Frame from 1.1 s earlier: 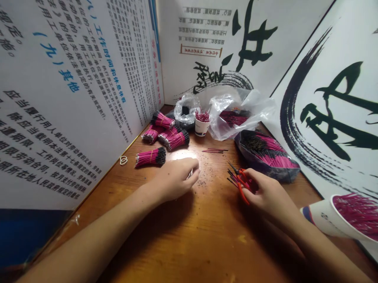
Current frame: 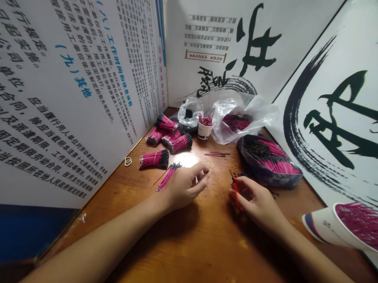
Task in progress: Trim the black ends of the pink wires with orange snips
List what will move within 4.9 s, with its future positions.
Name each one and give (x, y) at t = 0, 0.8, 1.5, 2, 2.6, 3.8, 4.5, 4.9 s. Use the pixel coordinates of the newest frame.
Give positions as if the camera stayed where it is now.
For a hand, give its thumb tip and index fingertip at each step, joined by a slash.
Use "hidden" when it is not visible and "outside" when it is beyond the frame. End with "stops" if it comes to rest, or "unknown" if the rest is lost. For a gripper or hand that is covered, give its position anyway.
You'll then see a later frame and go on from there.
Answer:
orange-handled snips: (236, 190) (229, 199) (229, 198) stops
pink wire with black end: (199, 178) (204, 176) stops
left hand: (207, 178)/(206, 179) (211, 178)/(211, 181) (212, 177)/(213, 180) (214, 178)/(215, 181) (215, 179)/(215, 181) (215, 178)/(216, 182) stops
right hand: (233, 191)/(232, 190) (227, 202)/(224, 200) (228, 201)/(225, 198) (230, 202)/(227, 201) stops

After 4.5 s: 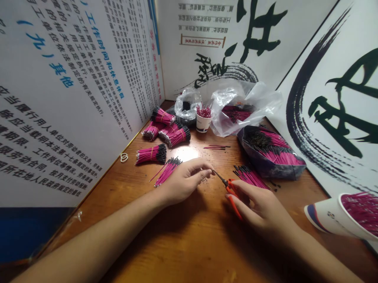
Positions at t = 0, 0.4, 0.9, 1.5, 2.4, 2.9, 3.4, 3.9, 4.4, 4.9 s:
orange-handled snips: (231, 192) (231, 192) (230, 192) (231, 192) (232, 192) (231, 193) (231, 193) (231, 193) (232, 192) (246, 174)
left hand: (212, 171)/(215, 177) (211, 171)/(214, 178) (211, 172)/(215, 179) (211, 172)/(214, 179) (213, 171)/(213, 176) (213, 172)/(213, 177) (213, 172)/(213, 175) (213, 173)/(213, 177) (213, 172)/(214, 176) (184, 160)/(183, 163)
right hand: (230, 196)/(226, 192) (230, 196)/(228, 195) (230, 197)/(227, 195) (230, 197)/(229, 197) (230, 196)/(229, 197) (230, 197)/(227, 195) (229, 197)/(227, 195) (231, 196)/(231, 201) (230, 198)/(229, 197) (248, 181)/(250, 178)

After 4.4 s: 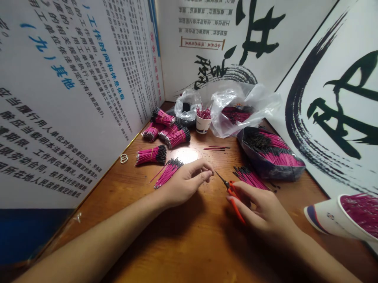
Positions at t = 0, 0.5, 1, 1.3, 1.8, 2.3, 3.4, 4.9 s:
orange-handled snips: (232, 193) (246, 175) (244, 179) (245, 177) (242, 181) (243, 179) (230, 194) (231, 195)
left hand: (213, 173)/(214, 177) (184, 161)/(183, 164) (185, 162)/(180, 165) (189, 163)/(183, 168) (192, 168)/(187, 173) (196, 171)/(191, 178) (211, 174)/(210, 176) (211, 175)/(212, 177)
right hand: (230, 199)/(229, 198) (248, 182)/(250, 180) (247, 185)/(251, 186) (246, 182)/(249, 181) (246, 185)/(247, 185) (244, 185)/(247, 184) (228, 198)/(229, 196) (229, 198)/(230, 202)

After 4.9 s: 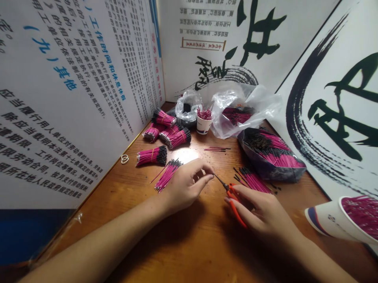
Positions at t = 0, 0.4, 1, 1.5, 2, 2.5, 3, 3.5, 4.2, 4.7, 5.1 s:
right hand: (230, 199)/(230, 203) (231, 199)/(230, 198) (233, 199)/(229, 198) (232, 199)/(229, 195) (235, 198)/(230, 197) (233, 199)/(229, 193) (233, 198)/(229, 194) (235, 198)/(230, 197) (232, 198)/(230, 194) (232, 198)/(231, 195) (233, 198)/(228, 193)

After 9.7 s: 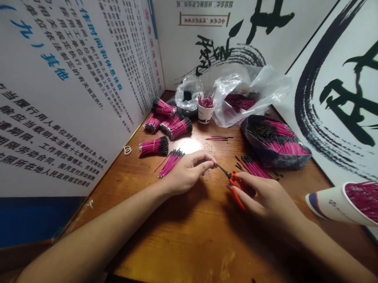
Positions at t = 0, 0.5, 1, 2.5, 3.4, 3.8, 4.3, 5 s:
orange-handled snips: (233, 182) (233, 183) (233, 184) (248, 168) (249, 166) (248, 169) (250, 182) (236, 183)
pink wire with black end: (207, 160) (208, 160) (208, 161) (189, 150) hidden hidden hidden hidden
pink wire with black end: hidden hidden hidden hidden hidden hidden (234, 175) (210, 168)
left hand: (216, 164)/(216, 169) (216, 164)/(215, 171) (216, 164)/(215, 171) (199, 152)/(196, 153) (183, 152)/(180, 155) (192, 153)/(187, 158) (224, 180)/(222, 179) (221, 170)/(216, 170)
right hand: (233, 188)/(232, 187) (232, 188)/(232, 190) (231, 188)/(232, 190) (248, 174)/(254, 176) (252, 171)/(257, 174) (250, 173)/(256, 177) (235, 183)/(244, 186) (233, 186)/(233, 187)

